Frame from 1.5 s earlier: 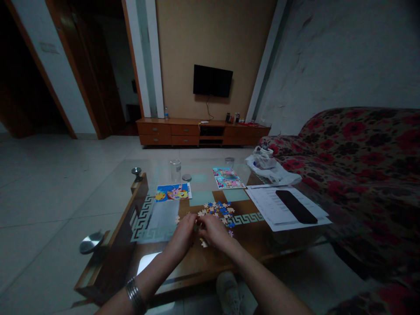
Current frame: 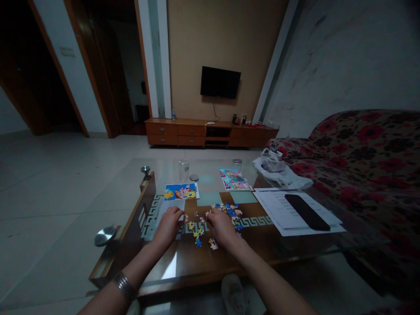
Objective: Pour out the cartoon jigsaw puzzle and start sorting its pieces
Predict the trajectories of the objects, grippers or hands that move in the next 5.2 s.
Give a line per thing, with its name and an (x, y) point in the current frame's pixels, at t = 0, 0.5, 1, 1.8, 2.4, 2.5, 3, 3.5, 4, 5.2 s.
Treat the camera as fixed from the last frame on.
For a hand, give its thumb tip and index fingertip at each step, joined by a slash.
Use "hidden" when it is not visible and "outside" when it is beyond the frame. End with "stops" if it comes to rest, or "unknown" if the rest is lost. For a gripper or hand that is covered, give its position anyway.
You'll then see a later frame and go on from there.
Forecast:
left hand: (180, 221)/(185, 216) (186, 221)/(189, 223) (185, 220)/(190, 221) (186, 215)/(188, 212) (185, 232)/(189, 229) (184, 233)/(188, 230) (185, 234)/(190, 232) (187, 232)/(190, 231) (188, 222)/(192, 226) (190, 246)/(197, 241)
right hand: (211, 223)/(208, 225) (212, 217)/(211, 217) (213, 214)/(212, 216) (214, 215)/(211, 214) (212, 214)/(211, 213) (213, 215)/(211, 214) (218, 210)/(215, 210) (214, 212)/(215, 211) (214, 213)/(214, 212) (218, 250)/(215, 244)

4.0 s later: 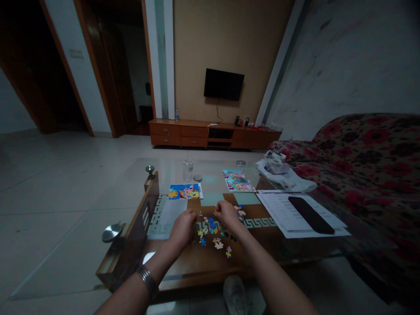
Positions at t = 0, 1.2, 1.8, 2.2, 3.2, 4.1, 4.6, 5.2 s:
left hand: (193, 221)/(196, 225) (194, 245)/(201, 240) unknown
right hand: (217, 213)/(217, 212) (222, 249)/(219, 243) (217, 243)/(210, 246) (229, 217)/(223, 216) (231, 207)/(229, 205) (239, 201)/(236, 201) (239, 206)/(237, 205) (242, 202)/(238, 201)

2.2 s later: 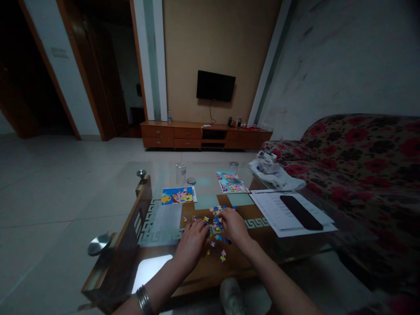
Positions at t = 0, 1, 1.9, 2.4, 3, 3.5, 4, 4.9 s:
left hand: (206, 238)/(211, 228) (212, 209)/(214, 209) (221, 209)/(223, 210) (224, 206)/(225, 207) (218, 205)/(221, 208) (224, 210)/(224, 213) (225, 208)/(228, 211) unknown
right hand: (223, 220)/(217, 219) (225, 209)/(223, 207) (233, 202)/(230, 202) (233, 208)/(231, 206) (236, 203)/(232, 203) (230, 211)/(229, 210) (232, 206)/(228, 206) (236, 207)/(230, 209)

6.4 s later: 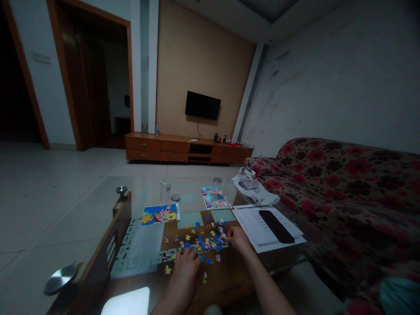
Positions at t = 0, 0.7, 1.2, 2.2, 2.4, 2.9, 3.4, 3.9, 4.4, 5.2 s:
left hand: (198, 265)/(202, 269) (198, 268)/(202, 272) (201, 269)/(205, 275) (202, 272)/(205, 275) (202, 271)/(205, 274) (203, 274)/(207, 277) (203, 273)/(207, 279) (199, 282)/(208, 285) (198, 278)/(206, 282) (210, 264)/(212, 249)
right hand: (229, 240)/(229, 239) (237, 236)/(233, 235) (225, 235)/(226, 235) (223, 220)/(223, 219) (227, 221)/(227, 220) (230, 220)/(230, 221) (235, 222)/(228, 218) (234, 227)/(229, 225) (218, 235)/(217, 231) (222, 228)/(220, 227)

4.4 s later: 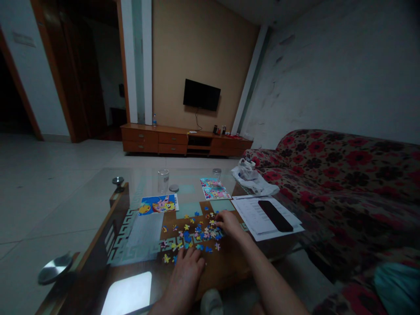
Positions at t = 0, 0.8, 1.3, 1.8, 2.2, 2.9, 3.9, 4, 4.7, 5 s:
left hand: (198, 266)/(205, 270) (209, 252)/(212, 238) (201, 232)/(205, 232) (205, 228)/(207, 230) (204, 227)/(206, 228) (204, 228)/(207, 226) (205, 229)/(207, 232) (204, 229)/(207, 232) (210, 231)/(212, 233) (206, 233)/(210, 231)
right hand: (218, 224)/(216, 221) (222, 218)/(220, 217) (221, 219)/(221, 219) (222, 219)/(222, 218) (217, 218)/(217, 218) (218, 219)/(220, 218) (226, 227)/(223, 225) (225, 230)/(223, 226) stops

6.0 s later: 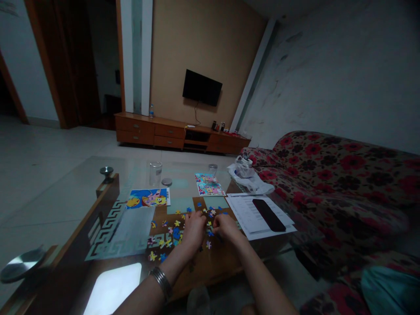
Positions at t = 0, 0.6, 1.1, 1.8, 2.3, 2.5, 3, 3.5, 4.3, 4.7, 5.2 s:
left hand: (203, 223)/(206, 226) (202, 216)/(206, 218) (186, 241)/(192, 242) (180, 266)/(187, 270) (187, 280)/(194, 275) (186, 278)/(192, 277) (189, 292)/(195, 293) (191, 295)/(196, 296) (195, 298)/(196, 302) stops
right hand: (216, 233)/(214, 230) (218, 232)/(215, 229) (220, 226)/(216, 223) (214, 222)/(204, 210) (216, 236)/(213, 231) (217, 231)/(215, 229) (229, 225)/(226, 223) (222, 232)/(223, 230) (221, 231)/(221, 227) (229, 219)/(226, 221) (223, 226)/(221, 228)

